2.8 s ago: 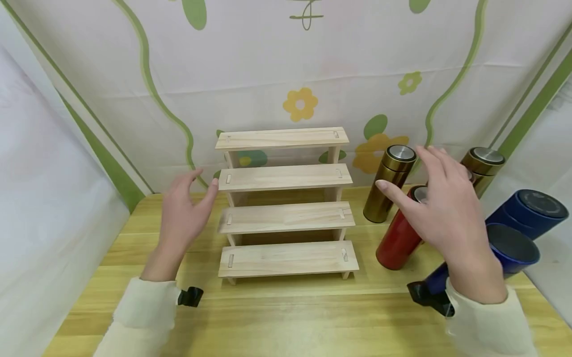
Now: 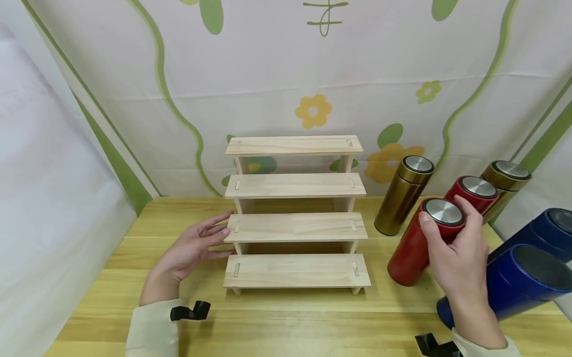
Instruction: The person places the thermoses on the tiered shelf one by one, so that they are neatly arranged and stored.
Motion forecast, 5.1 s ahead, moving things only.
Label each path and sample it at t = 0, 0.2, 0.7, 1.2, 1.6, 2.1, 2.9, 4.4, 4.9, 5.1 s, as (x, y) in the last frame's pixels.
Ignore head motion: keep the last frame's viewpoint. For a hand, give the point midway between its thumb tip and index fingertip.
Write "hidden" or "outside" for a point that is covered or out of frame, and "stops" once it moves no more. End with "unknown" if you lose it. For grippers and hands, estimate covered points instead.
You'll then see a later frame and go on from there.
red thermos with silver lid: (419, 244) (418, 244) (414, 242) (415, 242) (415, 242) (415, 242) (414, 242) (415, 230) (411, 214) (410, 209)
right hand: (444, 206) (433, 209) (424, 212) (424, 218) (424, 218) (423, 217) (421, 217) (431, 213) (428, 192) (424, 184)

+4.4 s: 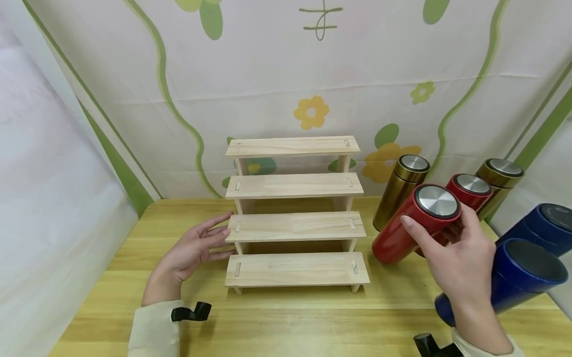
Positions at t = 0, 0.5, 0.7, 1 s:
red thermos with silver lid: (411, 226) (407, 210) (405, 205) (398, 193)
right hand: (426, 210) (423, 189) (418, 182) (413, 166)

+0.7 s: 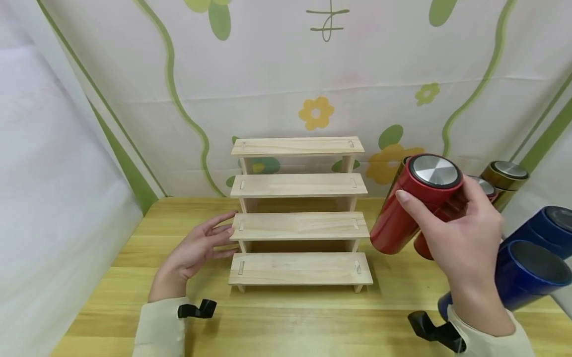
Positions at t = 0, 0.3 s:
red thermos with silver lid: (409, 206) (403, 194)
right hand: (423, 183) (419, 167)

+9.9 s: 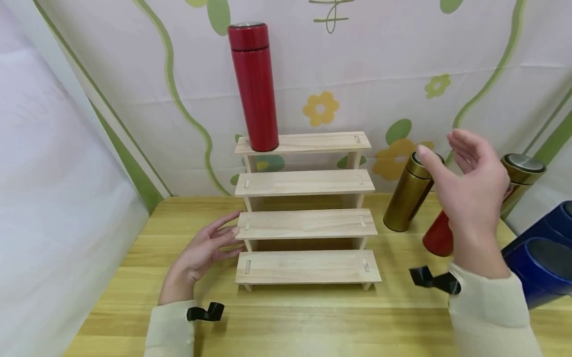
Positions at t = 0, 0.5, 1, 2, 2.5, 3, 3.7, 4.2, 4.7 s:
glossy blue thermos: (538, 277) (538, 277) (538, 277) (510, 280) (502, 273) (507, 272) (508, 272) (506, 271) (508, 260)
right hand: (443, 138) (495, 191) (541, 212) (523, 215) (521, 229) (511, 232) (516, 234) (510, 237) (509, 230)

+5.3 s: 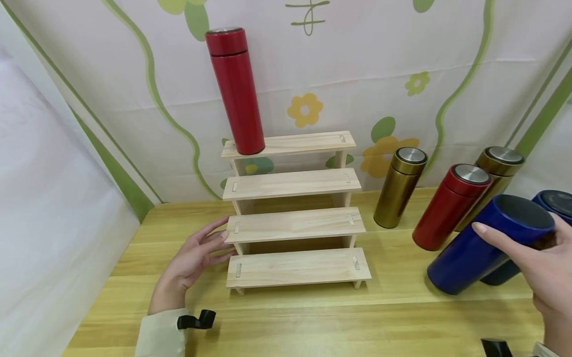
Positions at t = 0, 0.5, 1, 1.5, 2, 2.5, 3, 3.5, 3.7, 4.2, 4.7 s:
glossy blue thermos: (484, 247) (474, 243) (453, 227) (432, 218) (408, 198) (375, 175) (346, 154) (327, 141) (320, 139) (295, 136) (269, 138)
right hand: (496, 215) (491, 213) (461, 198) (438, 190) (410, 170) (373, 145) (337, 118) (316, 104) (309, 101) (282, 95) (250, 100)

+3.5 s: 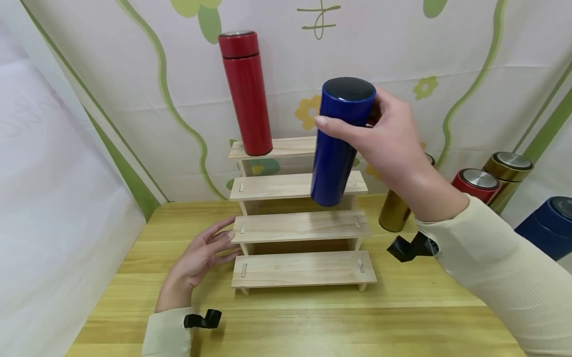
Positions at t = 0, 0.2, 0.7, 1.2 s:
glossy blue thermos: (338, 144) (331, 142) (306, 138) (279, 140)
right hand: (328, 107) (321, 104) (294, 97) (261, 102)

